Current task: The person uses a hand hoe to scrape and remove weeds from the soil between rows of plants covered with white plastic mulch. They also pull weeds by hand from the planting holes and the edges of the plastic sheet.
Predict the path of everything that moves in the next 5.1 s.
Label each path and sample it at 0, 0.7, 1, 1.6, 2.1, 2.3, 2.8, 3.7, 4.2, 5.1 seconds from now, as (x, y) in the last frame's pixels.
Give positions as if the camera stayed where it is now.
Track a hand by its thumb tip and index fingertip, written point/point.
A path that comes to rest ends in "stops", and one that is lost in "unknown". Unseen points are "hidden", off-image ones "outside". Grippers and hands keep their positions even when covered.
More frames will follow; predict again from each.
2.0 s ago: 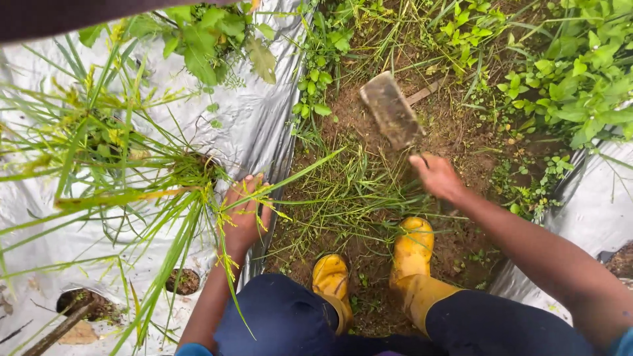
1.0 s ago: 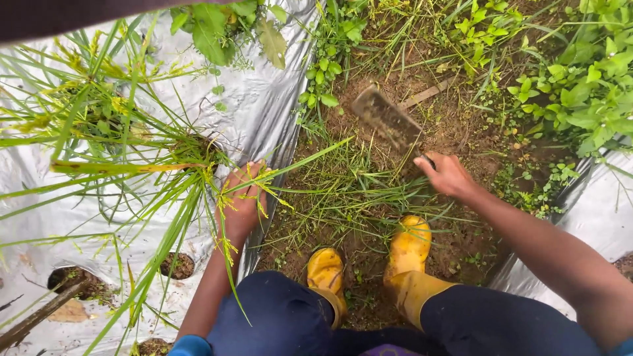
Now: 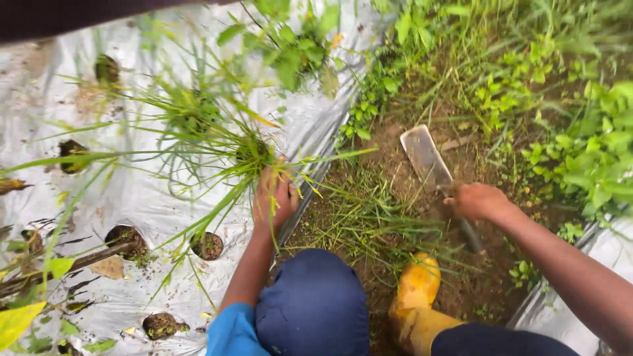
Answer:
cleaver-shaped hand hoe: (438, 181) (432, 168) (432, 168) (432, 168) (432, 168) (432, 168) (432, 168) (432, 168) (432, 168) (429, 144)
right hand: (443, 204)/(461, 217) (336, 164)/(346, 163) (343, 156)/(351, 165) (338, 203)/(338, 208) (341, 151)/(347, 161) (338, 152)/(344, 148) (342, 155)/(349, 165) (334, 163)/(337, 161) (408, 184)/(415, 160) (438, 177)/(444, 168)

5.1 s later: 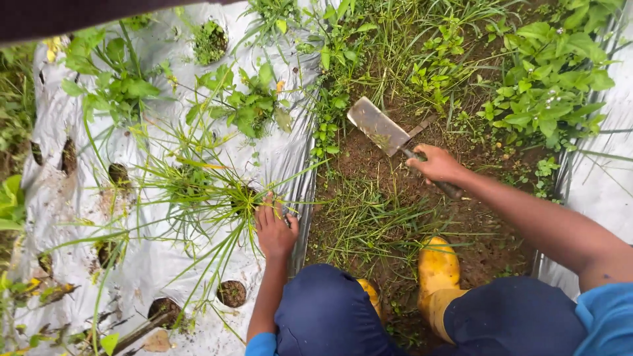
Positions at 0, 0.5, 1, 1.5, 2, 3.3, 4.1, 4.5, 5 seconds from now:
cleaver-shaped hand hoe: (396, 140) (371, 143) (375, 136) (381, 130) (376, 158) (379, 145) (369, 145) (365, 141) (371, 140)
right hand: (409, 166)/(414, 156) (386, 167)/(388, 157) (386, 170)/(390, 156) (391, 165)/(394, 156) (396, 185)/(395, 172) (392, 181)/(400, 171) (374, 169)/(381, 158) (371, 170)/(378, 156) (378, 174)/(386, 158)

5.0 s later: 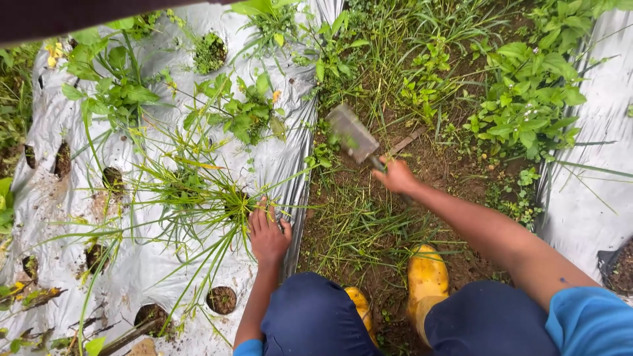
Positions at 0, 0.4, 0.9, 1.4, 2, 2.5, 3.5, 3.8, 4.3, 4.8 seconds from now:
cleaver-shaped hand hoe: (366, 149) (366, 154) (369, 147) (361, 162) (365, 184) (371, 171) (397, 138) (420, 122) (420, 116) (384, 163)
right hand: (372, 181)/(380, 166) (374, 184)/(380, 171) (371, 177)/(377, 165) (377, 191)/(380, 176) (387, 209)/(386, 195) (385, 197)/(387, 185) (405, 170)/(406, 159) (418, 161)/(426, 150) (416, 150)/(426, 139) (414, 188)/(410, 175)

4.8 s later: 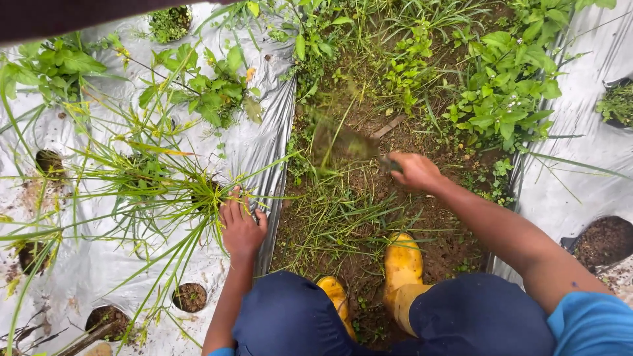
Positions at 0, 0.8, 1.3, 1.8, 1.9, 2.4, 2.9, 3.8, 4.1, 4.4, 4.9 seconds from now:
cleaver-shaped hand hoe: (364, 150) (391, 112) (371, 167) (379, 110) (361, 127) (350, 158) (375, 168) (373, 170) (380, 154) (365, 189) (368, 179)
right hand: (394, 176)/(390, 163) (409, 147)/(412, 131) (402, 182)/(394, 169) (395, 146)/(395, 135) (380, 157)/(380, 151) (371, 178)/(369, 172) (391, 199)/(392, 192) (384, 190)/(384, 187) (386, 185)/(395, 179) (380, 199)/(385, 193) (384, 192)/(388, 188)

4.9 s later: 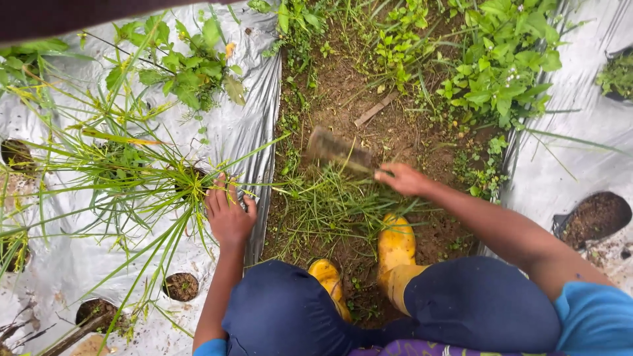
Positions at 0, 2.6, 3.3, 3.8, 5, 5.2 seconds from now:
cleaver-shaped hand hoe: (358, 161) (331, 165) stops
left hand: (242, 196)/(231, 185) (295, 157)/(303, 146) outside outside (604, 68)/(611, 48) (605, 73)/(613, 62)
right hand: (375, 173)/(379, 169) (618, 109)/outside (619, 107)/(632, 109) (618, 103)/(627, 99) outside outside

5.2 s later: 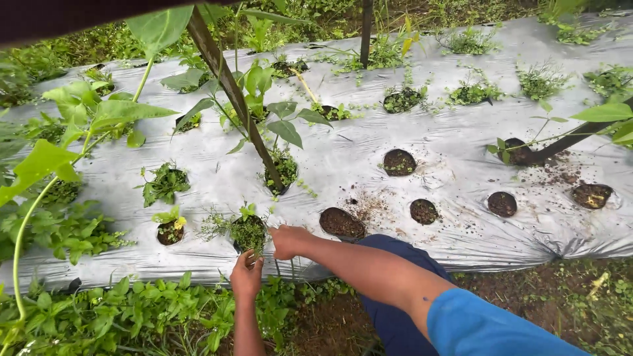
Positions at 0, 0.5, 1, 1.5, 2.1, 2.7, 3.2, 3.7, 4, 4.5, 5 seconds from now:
small fine-leaved weed clump: (245, 230) (245, 230) (245, 230) (245, 230) (245, 230) (245, 230) (238, 233) (237, 235) (236, 233) (219, 237) (222, 230)
left hand: (262, 258)/(253, 252) (250, 257)/(253, 254) (248, 258)/(251, 255) (251, 260)/(242, 252) (239, 256)/(236, 250) (244, 262)/(229, 257) (245, 264)/(227, 262) (248, 262)/(231, 260) (247, 263)/(229, 262) (231, 255)/(212, 251) (239, 249)/(215, 237)
right hand: (275, 255)/(267, 228) (275, 236)/(255, 225) (256, 246)/(255, 235) (260, 242)/(264, 249) (249, 240)/(256, 245) (262, 239)/(262, 238) (253, 230)/(255, 234) (255, 245)/(243, 235) (253, 242)/(259, 244) (231, 245)/(238, 244) (224, 235)/(233, 241)

